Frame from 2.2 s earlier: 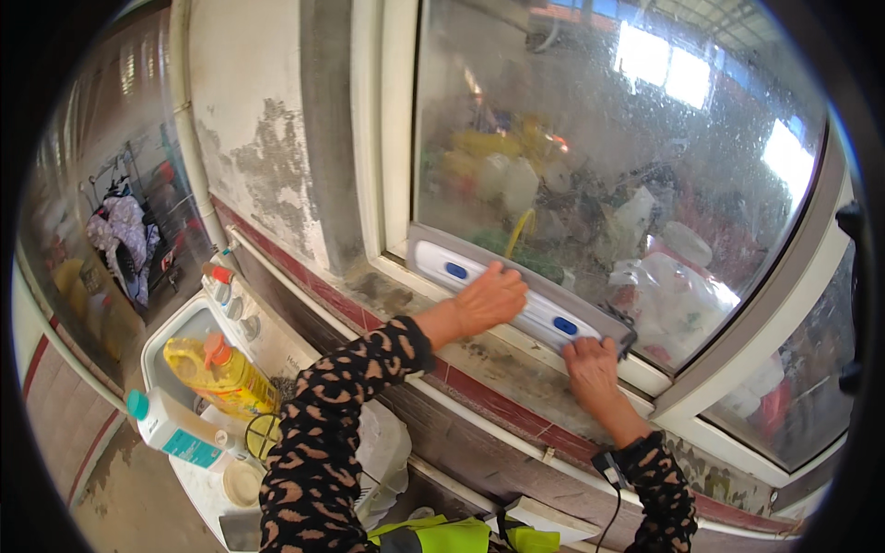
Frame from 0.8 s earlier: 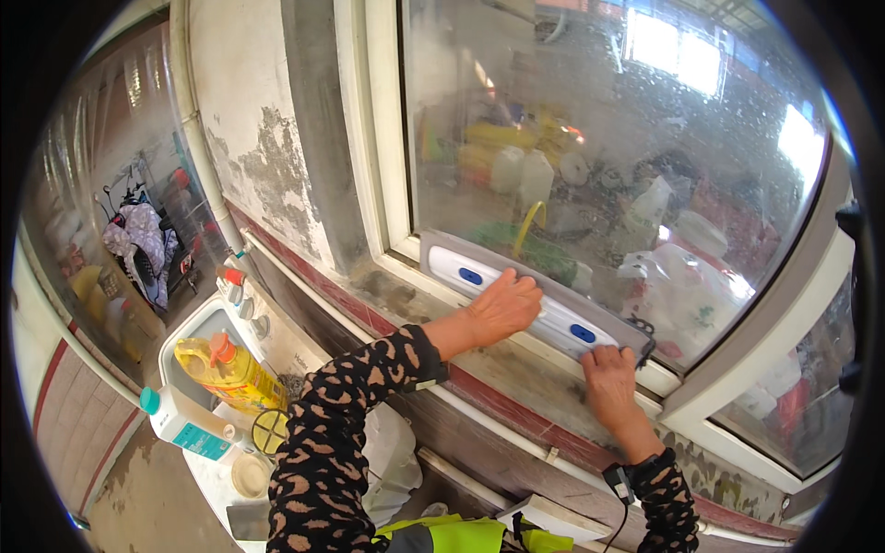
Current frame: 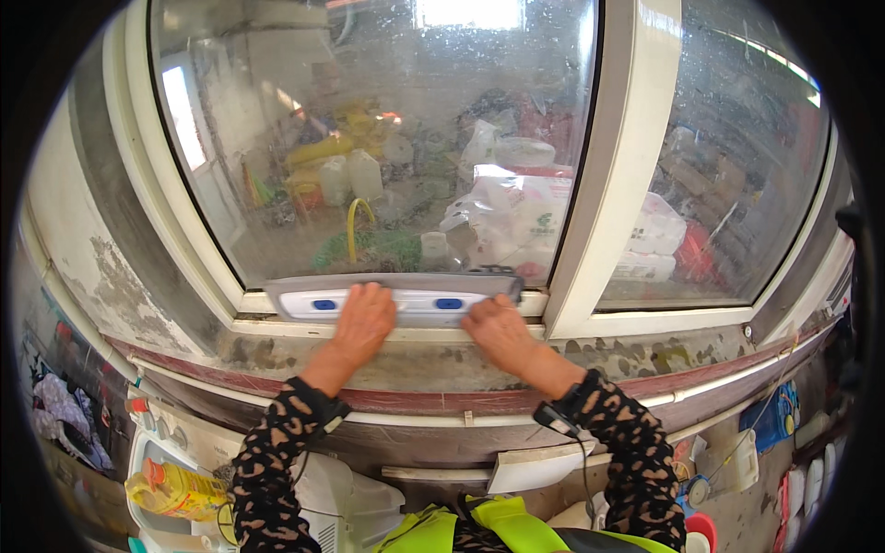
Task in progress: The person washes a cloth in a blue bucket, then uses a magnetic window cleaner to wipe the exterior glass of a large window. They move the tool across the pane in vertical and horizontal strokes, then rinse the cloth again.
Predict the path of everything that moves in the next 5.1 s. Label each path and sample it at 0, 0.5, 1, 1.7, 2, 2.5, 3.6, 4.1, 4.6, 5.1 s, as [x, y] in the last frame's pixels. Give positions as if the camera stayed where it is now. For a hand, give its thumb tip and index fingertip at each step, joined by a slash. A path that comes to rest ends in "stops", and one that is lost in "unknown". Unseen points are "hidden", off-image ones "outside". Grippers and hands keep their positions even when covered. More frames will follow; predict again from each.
flat mop head with gray chenille pad: [391, 300] [419, 295] [317, 298] [370, 277] [352, 271] [431, 288] [407, 303] [421, 297] [328, 297] [329, 254]
left hand: [386, 318]/[384, 315] [415, 313]/[415, 312] [308, 310]/[308, 307] [361, 288]/[361, 287] [342, 282]/[341, 280] [437, 304]/[435, 300] [410, 318]/[408, 312] [424, 314]/[421, 306] [322, 312]/[323, 307] [313, 270]/[318, 263]
right hand: [477, 335]/[471, 329] [503, 328]/[501, 325] [392, 330]/[387, 326] [461, 307]/[456, 305] [445, 302]/[438, 301] [532, 332]/[525, 327] [507, 338]/[500, 329] [515, 330]/[513, 327] [421, 331]/[417, 326] [453, 283]/[448, 280]

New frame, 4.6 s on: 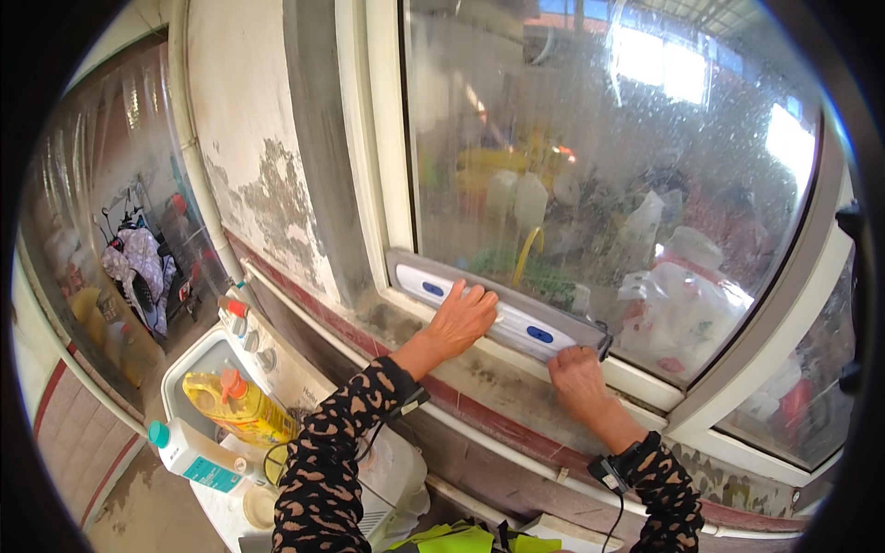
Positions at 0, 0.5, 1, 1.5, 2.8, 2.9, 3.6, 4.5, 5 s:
flat mop head with gray chenille pad: [492, 308] [525, 274] [584, 331] [576, 348] [533, 242] [538, 225] [573, 45] [599, 291] [683, 82]
left hand: [480, 319]/[483, 315] [501, 280]/[510, 277] [568, 339]/[575, 335] [571, 362]/[572, 356] [521, 246]/[525, 241] [525, 230]/[529, 225] [555, 39]/[558, 36] [586, 295]/[590, 292] [664, 71]/[678, 72]
right hand: [560, 377]/[559, 372] [618, 350]/[617, 346] [661, 403]/[658, 395] [641, 418]/[637, 410] [626, 317]/[622, 314] [635, 304]/[631, 301] [708, 99]/[708, 93] [675, 359]/[673, 351] [793, 180]/[784, 161]

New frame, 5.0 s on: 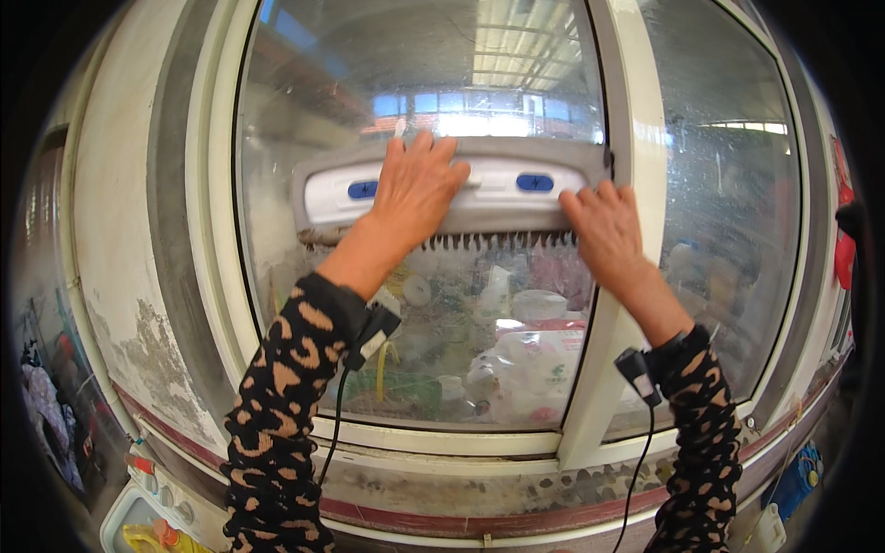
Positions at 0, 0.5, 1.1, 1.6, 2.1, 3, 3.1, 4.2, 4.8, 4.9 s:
flat mop head with gray chenille pad: [456, 187] [400, 77] [332, 242] [354, 360] [416, 413] [410, 414] [445, 416] [599, 473] [647, 546] outside
left hand: [438, 183]/[450, 180] [390, 70]/[398, 66] [321, 244]/[318, 240] [336, 368]/[340, 366] [412, 424]/[412, 421] [400, 423]/[401, 418] [431, 427]/[434, 422] [587, 487]/[589, 482] [641, 542]/[642, 542] [650, 549]/[652, 549]
right hand: [585, 218]/[571, 208] [531, 83]/[519, 77] [442, 247]/[442, 245] [452, 391]/[446, 388] [514, 444]/[509, 442] [500, 451]/[496, 445] [529, 447]/[526, 442] [643, 516]/[646, 507] outside outside

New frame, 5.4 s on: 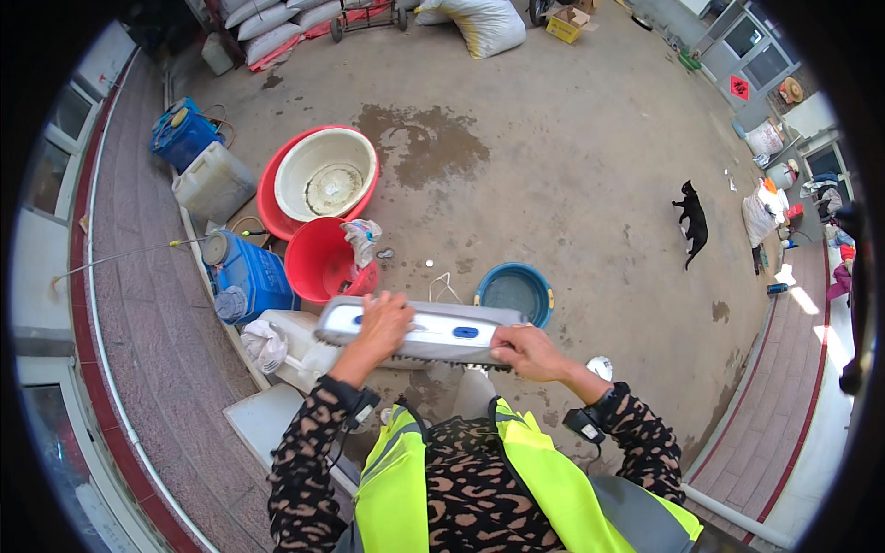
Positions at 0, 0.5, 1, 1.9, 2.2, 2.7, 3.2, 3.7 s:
flat mop head with gray chenille pad: [422, 330] [542, 330] [530, 320] [543, 321] [539, 317] [543, 325] [529, 330] [495, 328]
left hand: [409, 324]/[409, 322] [440, 367]/[441, 360] [501, 382]/[499, 382] [550, 335]/[555, 336] [560, 320]/[561, 325] [562, 325]/[563, 327] [520, 339]/[515, 340] [512, 336]/[505, 337]
right hand: [497, 354]/[499, 351] [540, 322]/[540, 324] [548, 319]/[542, 322] [587, 313]/[580, 316] [590, 310]/[588, 307] [592, 311]/[589, 305] [578, 304]/[572, 298] [536, 302]/[530, 293]

